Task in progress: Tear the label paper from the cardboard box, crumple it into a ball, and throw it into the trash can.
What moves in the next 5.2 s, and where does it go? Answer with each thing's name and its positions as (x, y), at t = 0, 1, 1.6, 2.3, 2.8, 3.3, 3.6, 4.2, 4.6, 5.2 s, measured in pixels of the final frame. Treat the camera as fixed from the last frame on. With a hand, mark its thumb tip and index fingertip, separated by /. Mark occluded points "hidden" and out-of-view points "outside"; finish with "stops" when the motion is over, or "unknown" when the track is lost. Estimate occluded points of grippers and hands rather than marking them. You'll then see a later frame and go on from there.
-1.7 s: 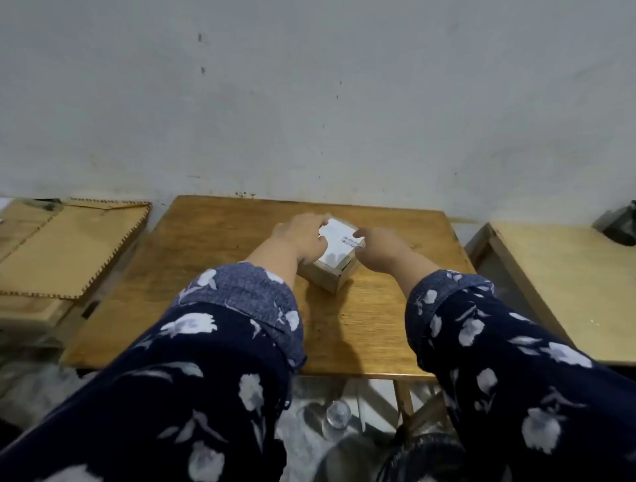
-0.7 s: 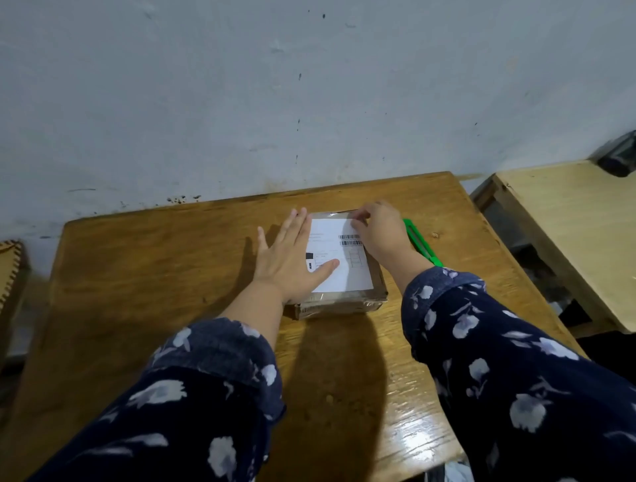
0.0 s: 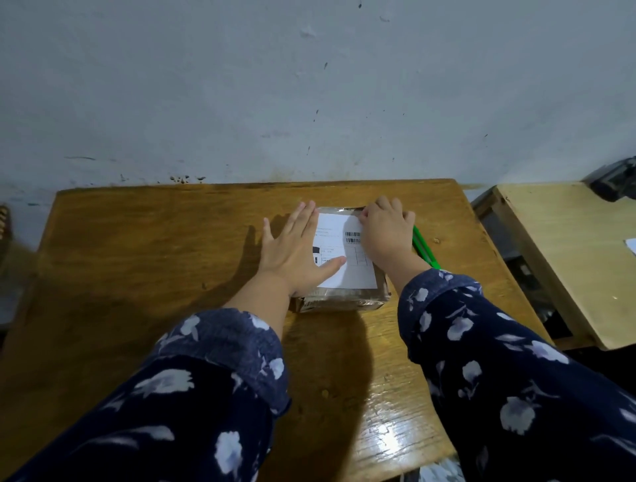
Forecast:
white label paper: (343, 250) (345, 251) (341, 254) (358, 247) (368, 241) (409, 216) (464, 238) outside outside outside
left hand: (345, 254)/(316, 202) (349, 255)/(317, 199) (348, 314)/(307, 226) (347, 313)/(308, 229) (342, 308)/(305, 228) (398, 223)/(388, 180) (464, 264)/(449, 199) outside/(609, 378) outside outside
right hand: (367, 213)/(365, 210) (344, 209)/(339, 207) (344, 215)/(337, 217) (379, 213)/(378, 210) (418, 217)/(417, 214) (453, 199)/(452, 191) (500, 221)/(499, 215) outside outside outside

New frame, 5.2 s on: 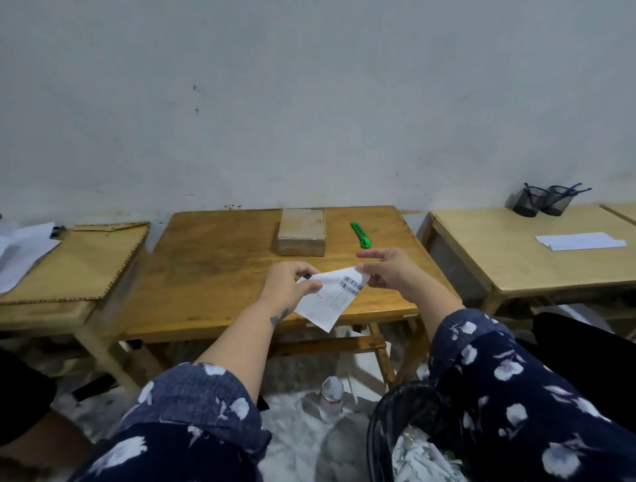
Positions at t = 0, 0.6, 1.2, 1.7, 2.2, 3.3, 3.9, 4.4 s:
white label paper: (331, 295) (314, 318) (328, 339) (342, 320) (435, 327) (448, 320) (474, 339) (478, 341)
left hand: (321, 282)/(323, 279) (295, 300)/(298, 308) (326, 309)/(327, 316) (315, 288)/(317, 305) (390, 297)/(379, 301) (447, 305)/(426, 300) (474, 319)/(472, 323) (473, 315)/(473, 325)
right hand: (356, 268)/(354, 257) (340, 303)/(337, 303) (330, 315)/(332, 318) (363, 310)/(363, 318) (475, 301)/(478, 306) (460, 311)/(469, 328) (472, 324)/(477, 330) (481, 327)/(491, 337)

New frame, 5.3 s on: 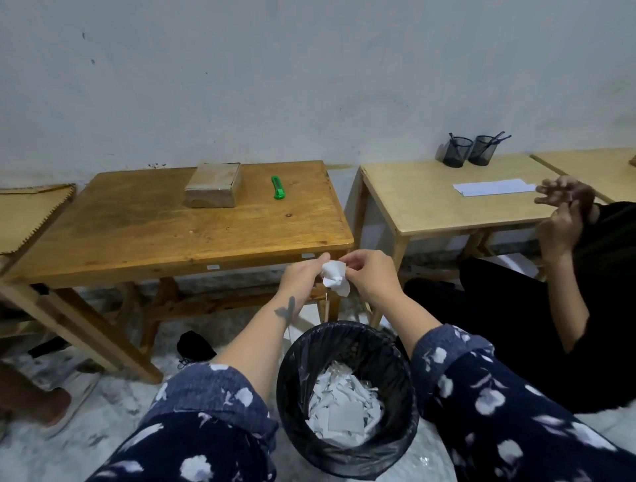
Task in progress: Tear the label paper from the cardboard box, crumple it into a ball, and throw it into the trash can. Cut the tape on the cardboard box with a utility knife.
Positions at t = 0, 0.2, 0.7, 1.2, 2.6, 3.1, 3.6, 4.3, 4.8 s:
brown cardboard box: (214, 185) (214, 185) (214, 185) (214, 185) (214, 185) (214, 185) (218, 183) (214, 190) (186, 203)
white label paper: (335, 276) (336, 286) (344, 351) hidden hidden hidden hidden hidden hidden
green utility knife: (278, 187) (278, 187) (278, 187) (278, 187) (278, 187) (278, 187) (275, 183) (262, 173) (234, 164)
left hand: (328, 254)/(334, 264) (330, 266)/(332, 268) (331, 337)/(332, 334) (333, 369)/(338, 368) (271, 240)/(276, 240) (212, 186)/(219, 187) (215, 169)/(202, 163) (215, 168)/(204, 159) (186, 181)/(180, 168)
right hand: (342, 268)/(339, 264) (343, 281)/(343, 284) (354, 341)/(352, 349) (361, 365)/(364, 365) (289, 234)/(291, 238) (251, 189)/(252, 193) (271, 184)/(277, 183) (247, 169)/(259, 161) (220, 155)/(227, 153)

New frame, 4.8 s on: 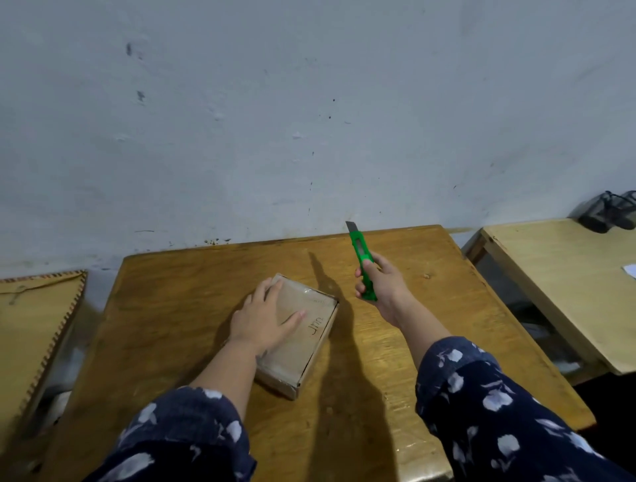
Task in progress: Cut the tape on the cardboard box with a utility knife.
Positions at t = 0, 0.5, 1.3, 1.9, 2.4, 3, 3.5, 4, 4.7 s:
brown cardboard box: (293, 333) (287, 348) (284, 350) (286, 348) (287, 348) (293, 338) (299, 318) (296, 319) (294, 317)
green utility knife: (364, 262) (316, 280) (288, 291) (284, 288) (299, 298) (350, 304) (353, 314) (305, 349) (286, 350)
left hand: (305, 308)/(282, 274) (293, 321)/(264, 284) (292, 322)/(265, 284) (293, 321)/(265, 285) (292, 322)/(263, 286) (290, 311)/(259, 281) (288, 294)/(268, 278) (283, 367)/(269, 304) (282, 369)/(268, 304)
right hand: (363, 264)/(362, 251) (322, 288)/(312, 261) (306, 301)/(285, 276) (309, 293)/(287, 279) (324, 304)/(295, 285) (358, 311)/(342, 288) (355, 321)/(351, 301) (321, 346)/(307, 329) (305, 342)/(284, 323)

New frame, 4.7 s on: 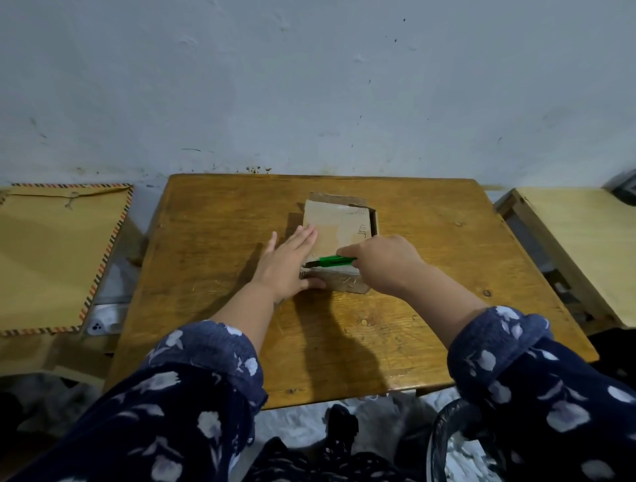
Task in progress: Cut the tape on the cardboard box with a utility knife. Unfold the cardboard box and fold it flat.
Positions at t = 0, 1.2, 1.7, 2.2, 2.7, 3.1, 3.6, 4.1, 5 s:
brown cardboard box: (336, 241) (343, 244) (350, 242) (372, 226) (370, 224) (355, 232) (346, 241) (328, 258) (334, 254)
green utility knife: (335, 261) (420, 260) (444, 259) (447, 233) stops
left hand: (325, 282)/(316, 224) (327, 279)/(314, 224) (338, 276)/(322, 222) (363, 259)/(343, 211) (404, 232)/(365, 203) (382, 241)/(348, 211) (351, 247)/(330, 210) (320, 258)/(319, 218) (299, 263)/(283, 219)
right hand: (356, 254)/(334, 238) (435, 265)/(416, 250) (437, 260)/(446, 244) (447, 234)/(450, 230) (403, 223)/(404, 205) (376, 251)/(395, 236) (406, 242)/(402, 236) (381, 237)/(380, 232) (387, 193)/(380, 170)

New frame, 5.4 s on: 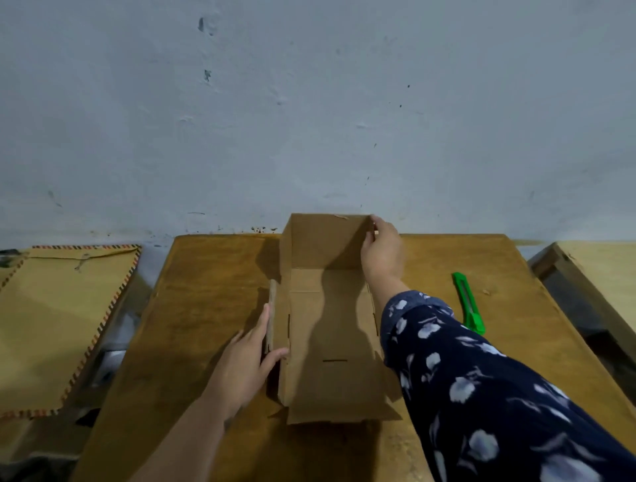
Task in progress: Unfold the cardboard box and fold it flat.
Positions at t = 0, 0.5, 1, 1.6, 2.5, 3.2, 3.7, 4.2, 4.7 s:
brown cardboard box: (331, 320) (336, 317) (344, 329) (332, 358) (334, 354) (335, 351) (333, 346) (334, 338) (335, 329)
left hand: (289, 344)/(264, 295) (286, 344)/(256, 308) (299, 346)/(258, 315) (228, 367)/(205, 333) (314, 333)/(287, 294) (308, 337)/(279, 299) (306, 339)/(275, 300) (307, 338)/(277, 300) (310, 322)/(273, 286)
right hand: (375, 230)/(375, 215) (371, 237)/(385, 216) (334, 361)/(341, 325) (327, 388)/(337, 350) (373, 275)/(387, 260) (369, 267)/(388, 258) (369, 251)/(379, 239) (368, 228)/(371, 220) (372, 217)/(372, 222)

